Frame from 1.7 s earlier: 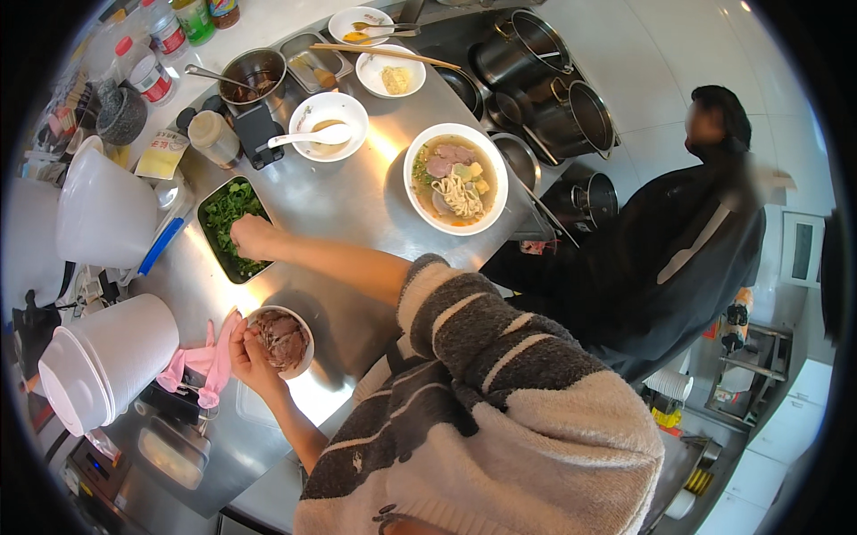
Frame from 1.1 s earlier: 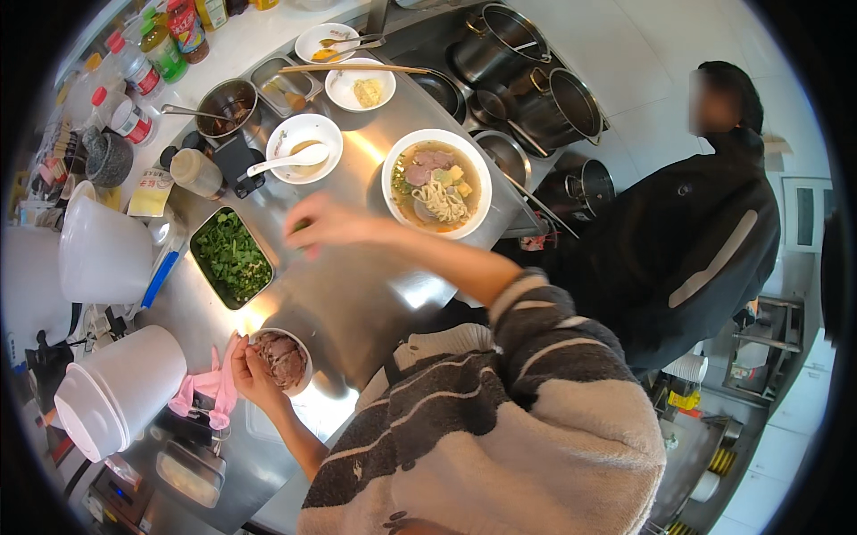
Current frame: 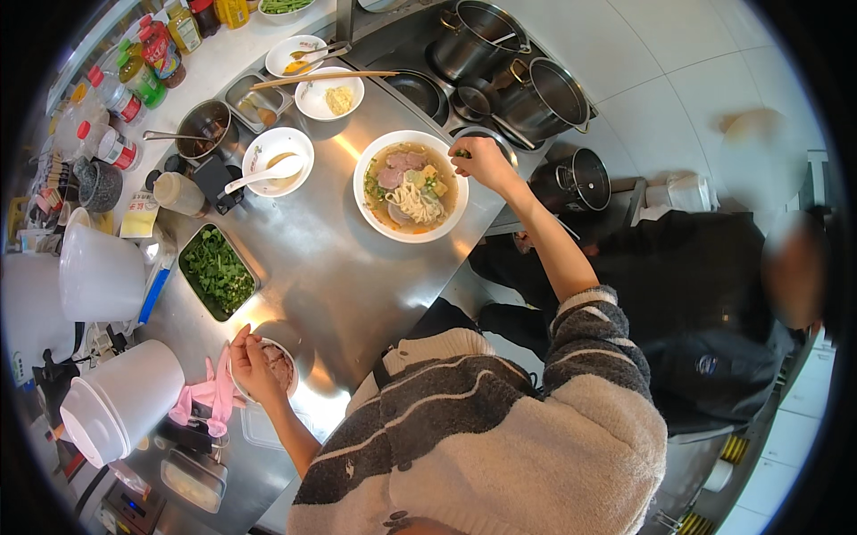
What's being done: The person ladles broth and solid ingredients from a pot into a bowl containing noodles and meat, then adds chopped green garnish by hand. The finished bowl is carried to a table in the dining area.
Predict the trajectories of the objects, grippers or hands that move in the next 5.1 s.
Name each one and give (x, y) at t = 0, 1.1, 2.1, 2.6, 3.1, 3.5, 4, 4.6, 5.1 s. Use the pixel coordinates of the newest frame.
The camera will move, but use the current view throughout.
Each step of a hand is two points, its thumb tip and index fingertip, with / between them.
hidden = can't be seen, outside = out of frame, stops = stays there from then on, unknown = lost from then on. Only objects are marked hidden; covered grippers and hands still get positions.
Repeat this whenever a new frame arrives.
bunch of cilantro leaves: hidden hidden hidden hidden hidden (225, 255) (221, 261) (388, 133) (440, 153)
left hand: (248, 338)/(247, 327) (250, 339)/(251, 327) (251, 344)/(249, 333) (243, 353)/(242, 343) (245, 355)/(243, 345) (243, 358)/(242, 349) (245, 359)/(243, 350) (261, 361)/(259, 349) (312, 308)/(311, 295)
right hand: (455, 160)/(452, 157) (453, 155)/(447, 146) (376, 186)/(371, 179) (219, 279)/(209, 275) (218, 265)/(213, 266) (211, 256)/(213, 250) (207, 262)/(205, 256) (401, 139)/(394, 129) (450, 155)/(445, 144)

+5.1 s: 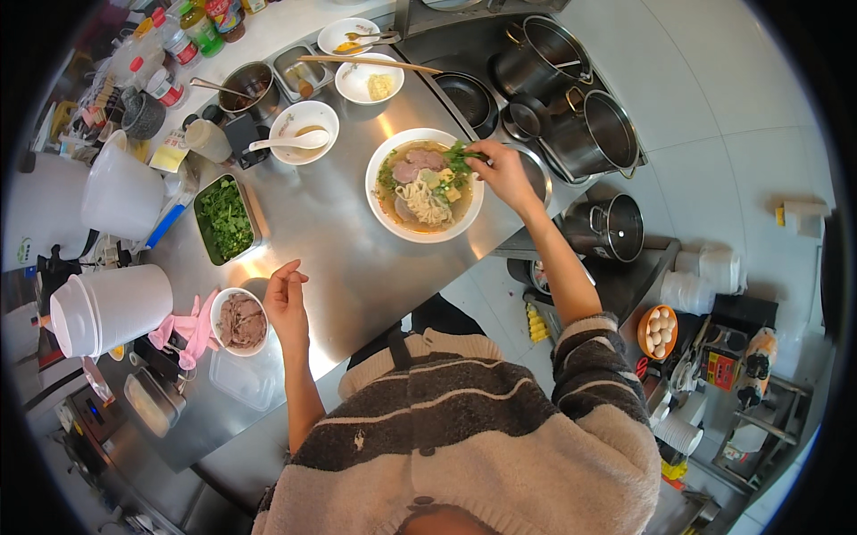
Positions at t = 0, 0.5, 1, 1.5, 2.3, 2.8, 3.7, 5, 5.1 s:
bunch of cilantro leaves: (461, 158) (453, 173) (434, 183) (438, 185) (428, 193) stops
left hand: (294, 275)/(297, 263) (308, 276)/(311, 264) stops
right hand: (469, 162)/(467, 150) (461, 176)/(456, 165) (446, 188)/(437, 174) (457, 170)/(447, 157) (451, 210)/(436, 198) (432, 173)/(416, 162) (403, 169)/(396, 165) (479, 178)/(476, 172) (486, 180)/(484, 179)

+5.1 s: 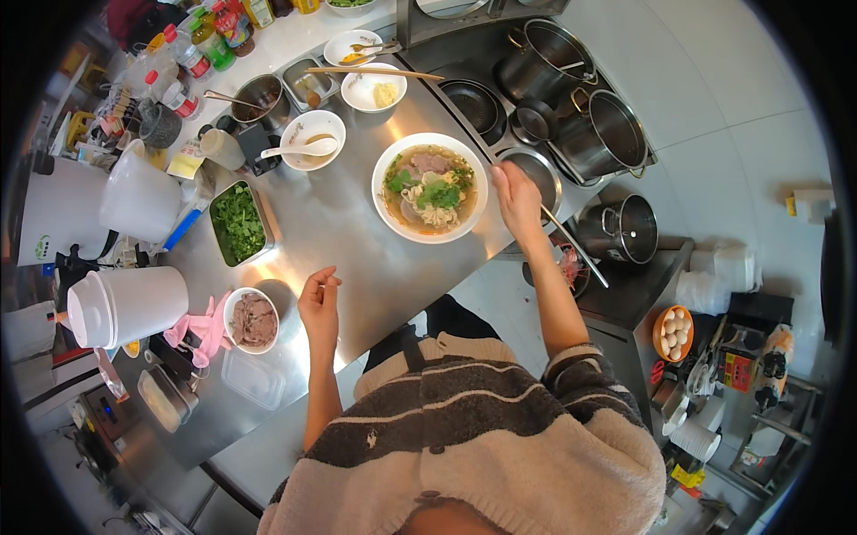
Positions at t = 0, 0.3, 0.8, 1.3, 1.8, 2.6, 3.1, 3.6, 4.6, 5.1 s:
clear plastic lid: (253, 379) (253, 379) (253, 379) (253, 379) (263, 396) (241, 215) (252, 221) stops
left hand: (334, 278)/(334, 270) (340, 294)/(340, 296) (334, 293)/(346, 307) (253, 382)/(240, 394) (286, 420)/(287, 417) (219, 223)/(211, 216) (229, 235)/(221, 222) (242, 225)/(234, 197) (249, 233)/(229, 213) (241, 229)/(222, 219)
right hand: (487, 179)/(486, 179) (497, 267)/(506, 269) (519, 333)/(530, 324) (495, 312)/(496, 312) (328, 315)/(330, 310) (256, 199)/(256, 194) (268, 211)/(274, 198) (270, 214)/(274, 202) (259, 230)/(271, 201) (259, 232)/(274, 203)

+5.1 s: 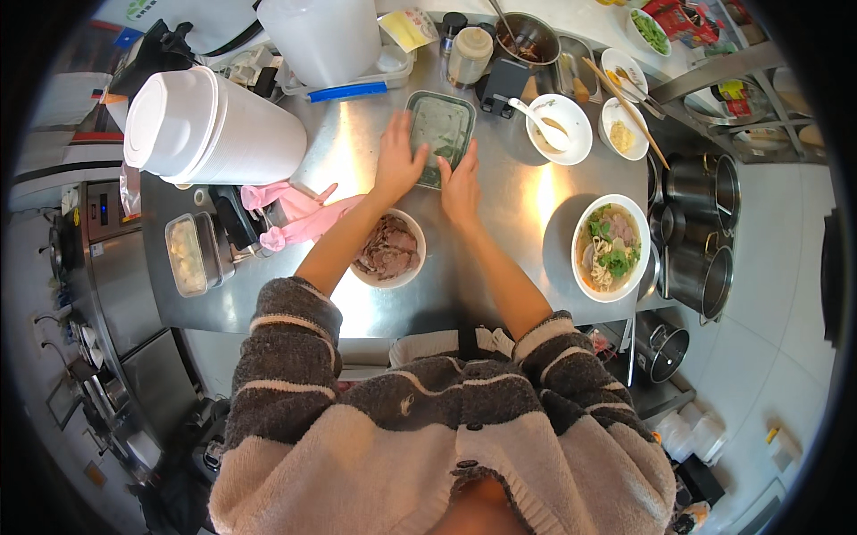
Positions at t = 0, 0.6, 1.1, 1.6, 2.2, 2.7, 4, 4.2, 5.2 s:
white bowl of beef noodle soup: (611, 247) (611, 247) (611, 247) (611, 247) (596, 249) (590, 248) (367, 402) (299, 434) (168, 429)
rectangular metal container of greens: (438, 140) (269, 243) (184, 247) (173, 270) stops
clear plastic lid: (438, 138) (269, 241) (176, 249) (165, 273) stops
bunch of cilantro leaves: (616, 261) (616, 261) (616, 261) (616, 261) (604, 265) (593, 262) (378, 411) (306, 442) (167, 432)
left hand: (422, 143)/(406, 115) (243, 291)/(249, 263) (157, 280)/(167, 274) (165, 293)/(158, 293) (554, 291)/(546, 256) (559, 284)/(556, 252) (398, 432)/(369, 411) (338, 455)/(312, 440) (191, 441)/(190, 435)
right hand: (441, 160)/(472, 143) (435, 268)/(423, 233) outside unknown

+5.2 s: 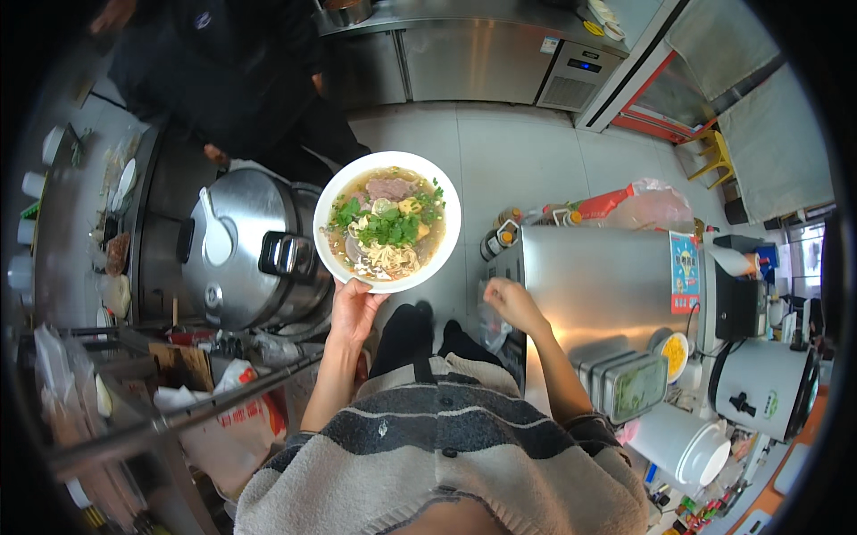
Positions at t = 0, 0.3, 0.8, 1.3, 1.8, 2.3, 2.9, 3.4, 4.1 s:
white bowl of beef noodle soup: (387, 222) (403, 127) (508, 51) (621, 48) (696, 92) (742, 134) (774, 190) (790, 269) (786, 346)
bunch of cilantro leaves: (391, 230) (407, 115) (515, 29) (638, 33) (710, 81) (755, 128) (784, 186) (799, 266) (791, 344)
grey door curtain panel: (720, 43) (720, 43) (720, 43) (720, 43) (712, 11) hidden hidden hidden hidden
left hand: (368, 285)/(356, 251) (378, 173)/(369, 152) (472, 58)/(471, 50) (597, 34)/(598, 34) (684, 73)/(685, 79) (736, 118)/(736, 122) (771, 170)/(771, 175) (791, 251)/(789, 255) (787, 333)/(785, 335)
right hand: (487, 297)/(491, 300) (489, 191)/(493, 194) (526, 190)/(526, 192) (713, 86)/(722, 80) (709, 34)/(717, 28) (775, 168)/(775, 166) unknown

